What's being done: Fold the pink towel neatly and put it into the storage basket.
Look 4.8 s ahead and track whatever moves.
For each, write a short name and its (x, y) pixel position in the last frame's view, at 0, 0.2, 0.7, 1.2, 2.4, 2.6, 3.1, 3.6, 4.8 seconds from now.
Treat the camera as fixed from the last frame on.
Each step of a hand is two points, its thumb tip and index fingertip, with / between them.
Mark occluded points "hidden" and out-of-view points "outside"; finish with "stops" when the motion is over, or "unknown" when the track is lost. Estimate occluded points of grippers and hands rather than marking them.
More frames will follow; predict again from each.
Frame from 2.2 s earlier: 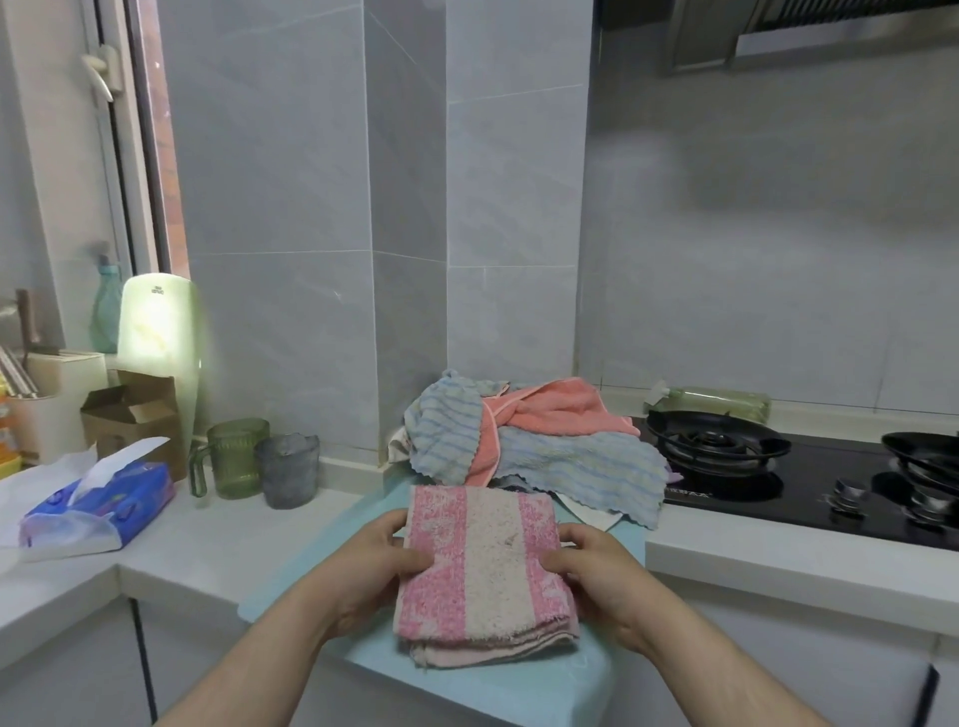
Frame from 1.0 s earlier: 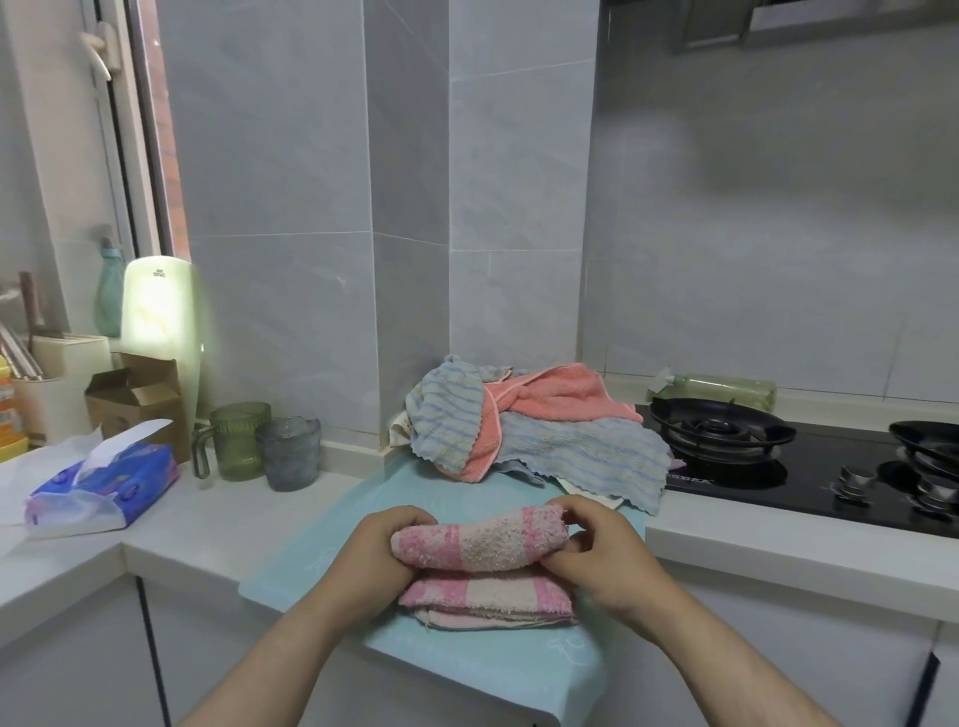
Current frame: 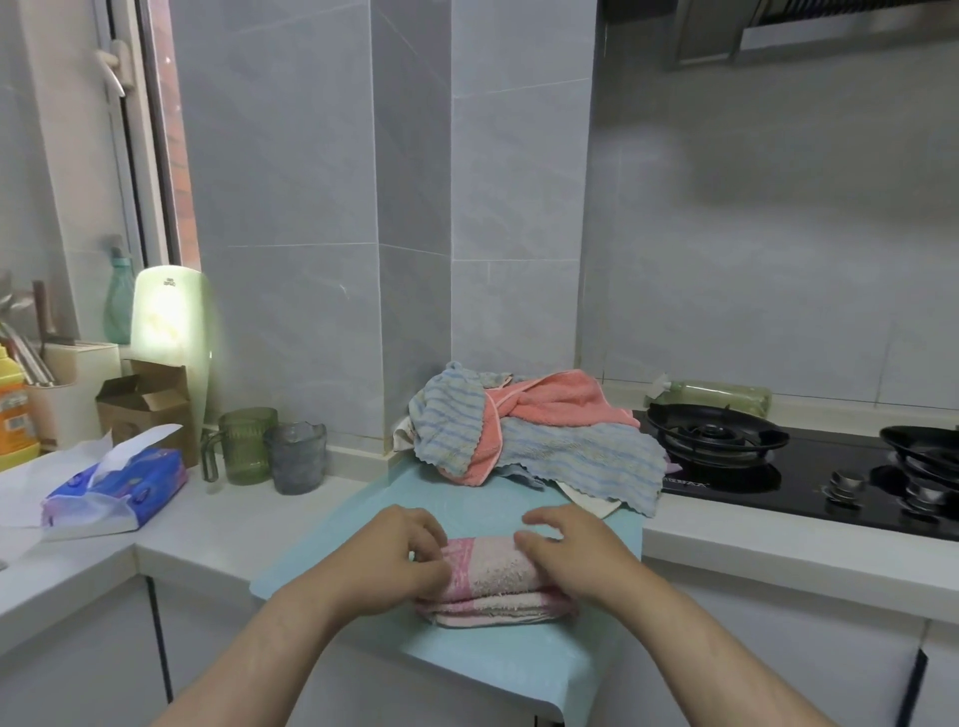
pink and white striped towel: (493, 579) (497, 581) (506, 581) (503, 576) (499, 524) (498, 524) (493, 524) (491, 515) (669, 311)
left hand: (447, 570)/(436, 583) (479, 550)/(479, 541) (479, 573)/(488, 526) (485, 588)/(428, 497) (448, 521)/(445, 476) (447, 519)/(450, 478) (450, 534)/(442, 487) (454, 521)/(434, 503) (615, 323)/(596, 301)
right hand: (516, 529)/(515, 523) (516, 555)/(509, 527) (535, 558)/(524, 518) (527, 585)/(549, 548) (543, 525)/(559, 489) (542, 525)/(551, 490) (547, 537)/(543, 503) (543, 535)/(543, 506) (753, 323)/(737, 287)

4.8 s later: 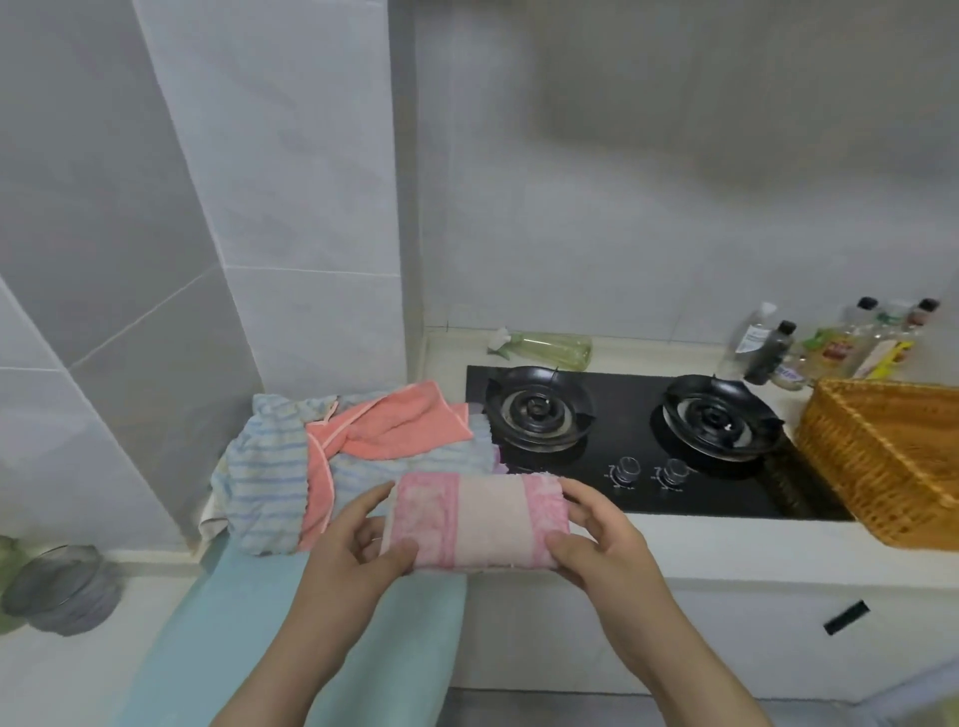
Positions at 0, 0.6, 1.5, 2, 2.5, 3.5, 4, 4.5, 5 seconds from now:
pink and white striped towel: (477, 522) (745, 464) (840, 381) (890, 379) (938, 403) (868, 438) (877, 434) (870, 438) (868, 436)
left hand: (420, 547)/(403, 487) (697, 486)/(671, 435) (785, 390)/(782, 359) (848, 391)/(849, 356) (912, 406)/(878, 384) (857, 442)/(827, 413) (892, 431)/(860, 406) (870, 432)/(834, 413) (885, 431)/(837, 414)
right hand: (551, 543)/(543, 486) (808, 492)/(800, 441) (891, 394)/(896, 367) (932, 387)/(928, 361) outside/(956, 384) (888, 451)/(876, 430) (887, 446)/(876, 427) (888, 438)/(868, 424) (883, 440)/(864, 425)

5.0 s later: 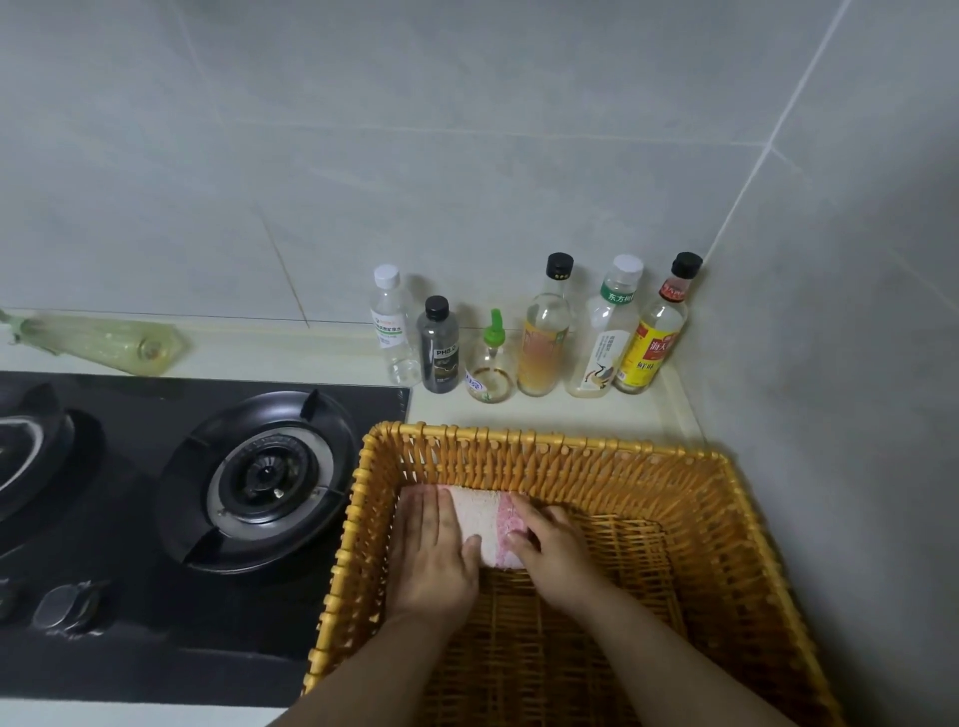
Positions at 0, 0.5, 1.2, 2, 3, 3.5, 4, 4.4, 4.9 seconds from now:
left hand: (471, 532)/(435, 482) (439, 507)/(430, 463) outside unknown
right hand: (509, 527)/(512, 488) (526, 524)/(521, 483) outside unknown

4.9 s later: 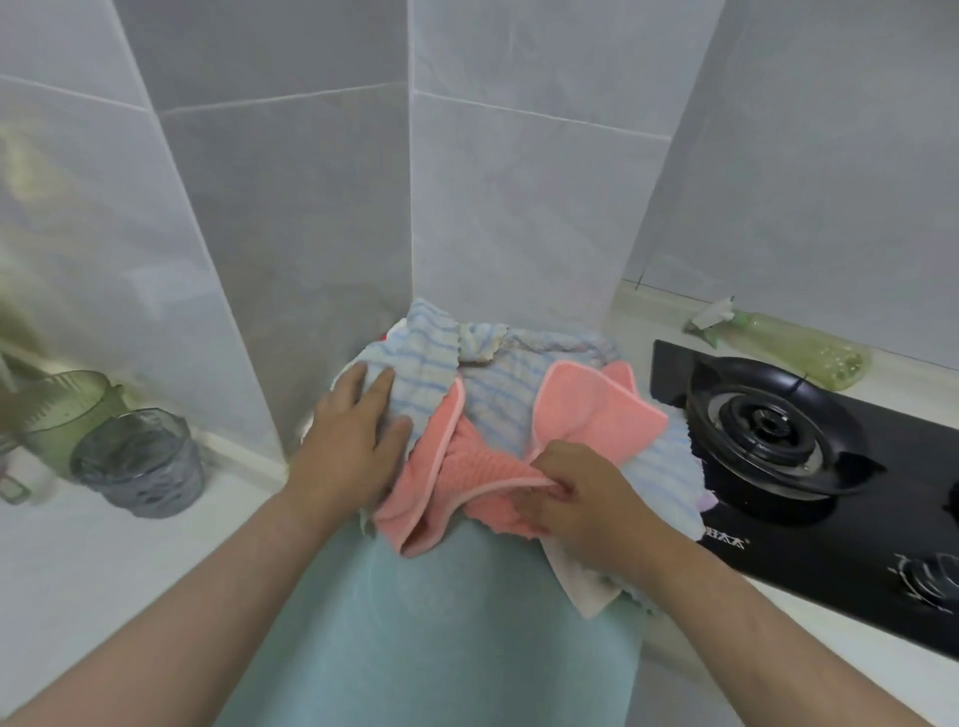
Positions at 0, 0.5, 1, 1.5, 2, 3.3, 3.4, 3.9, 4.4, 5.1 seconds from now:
coral pink towel: (524, 457) (536, 495) (528, 515) (521, 554) (461, 712) outside outside outside hidden outside
left hand: (404, 415)/(388, 377) (472, 568)/(465, 485) (458, 556)/(446, 521) (467, 598)/(452, 581) (492, 702)/(509, 689) outside outside unknown
right hand: (517, 496)/(548, 509) (547, 586)/(549, 586) (509, 585)/(533, 598) (528, 584)/(520, 588) (551, 701)/(535, 679) outside outside unknown

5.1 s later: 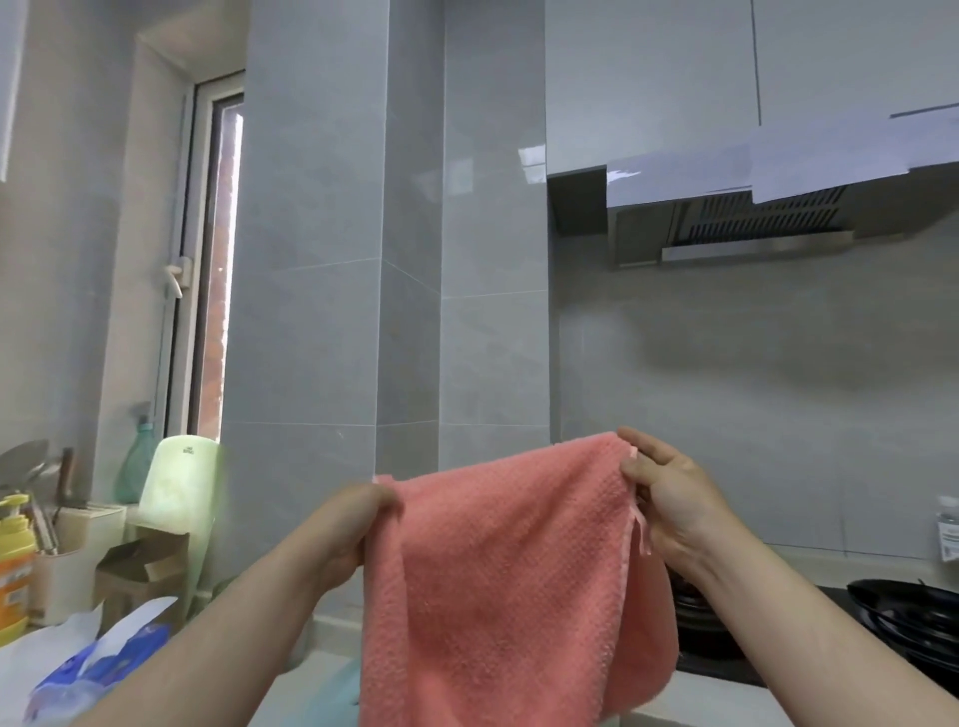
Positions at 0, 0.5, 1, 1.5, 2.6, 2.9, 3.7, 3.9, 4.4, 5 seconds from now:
coral pink towel: (509, 585) (499, 581) (495, 574) (489, 598) (473, 619) (476, 655) (453, 714) (454, 719) outside outside
left hand: (404, 508)/(412, 507) (376, 455)/(363, 496) (352, 439)/(365, 439) (353, 455)/(350, 431) (297, 437)/(320, 440) (326, 495)/(311, 504) (359, 621)/(354, 631) (402, 645)/(397, 617) (431, 696)/(425, 651) outside
right hand: (615, 463)/(610, 432) (625, 478)/(620, 456) (630, 464)/(621, 441) (643, 440)/(648, 458) (641, 422)/(635, 428) (628, 483)/(630, 489) (536, 630)/(531, 613) (499, 665)/(496, 632) (475, 693)/(479, 667) outside

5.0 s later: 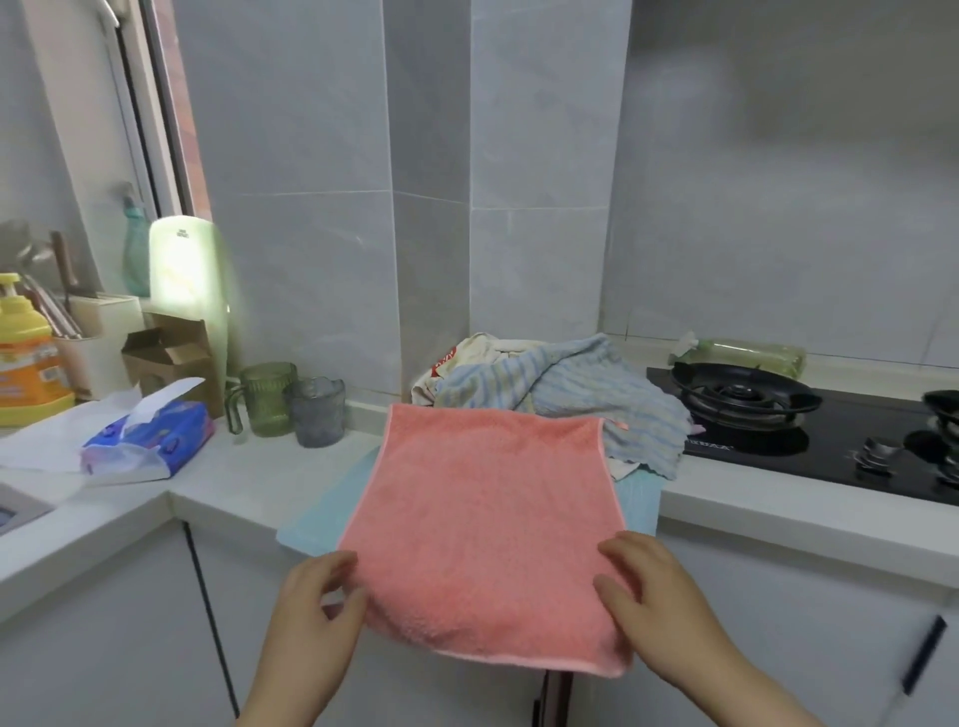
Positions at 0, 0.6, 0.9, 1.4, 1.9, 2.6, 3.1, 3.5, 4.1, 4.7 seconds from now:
coral pink towel: (490, 535) (490, 539) (494, 536) (494, 528) (491, 530) (490, 531) (486, 449) (492, 388) (500, 409) (494, 474)
left hand: (368, 588)/(364, 557) (341, 600)/(347, 600) (343, 598)/(341, 604) (333, 557)/(344, 566) (341, 590)/(351, 598) (322, 576)/(324, 577) (305, 431)/(317, 416) (288, 265)/(300, 269) (342, 257)/(348, 292) (379, 379)/(386, 377)
right hand: (594, 582)/(594, 546) (629, 631)/(632, 629) (632, 587)/(615, 589) (639, 588)/(628, 587) (623, 623)/(619, 623) (625, 633)/(611, 635) (665, 477)/(639, 419) (687, 268)/(679, 261) (659, 271)/(657, 284) (623, 382)/(610, 376)

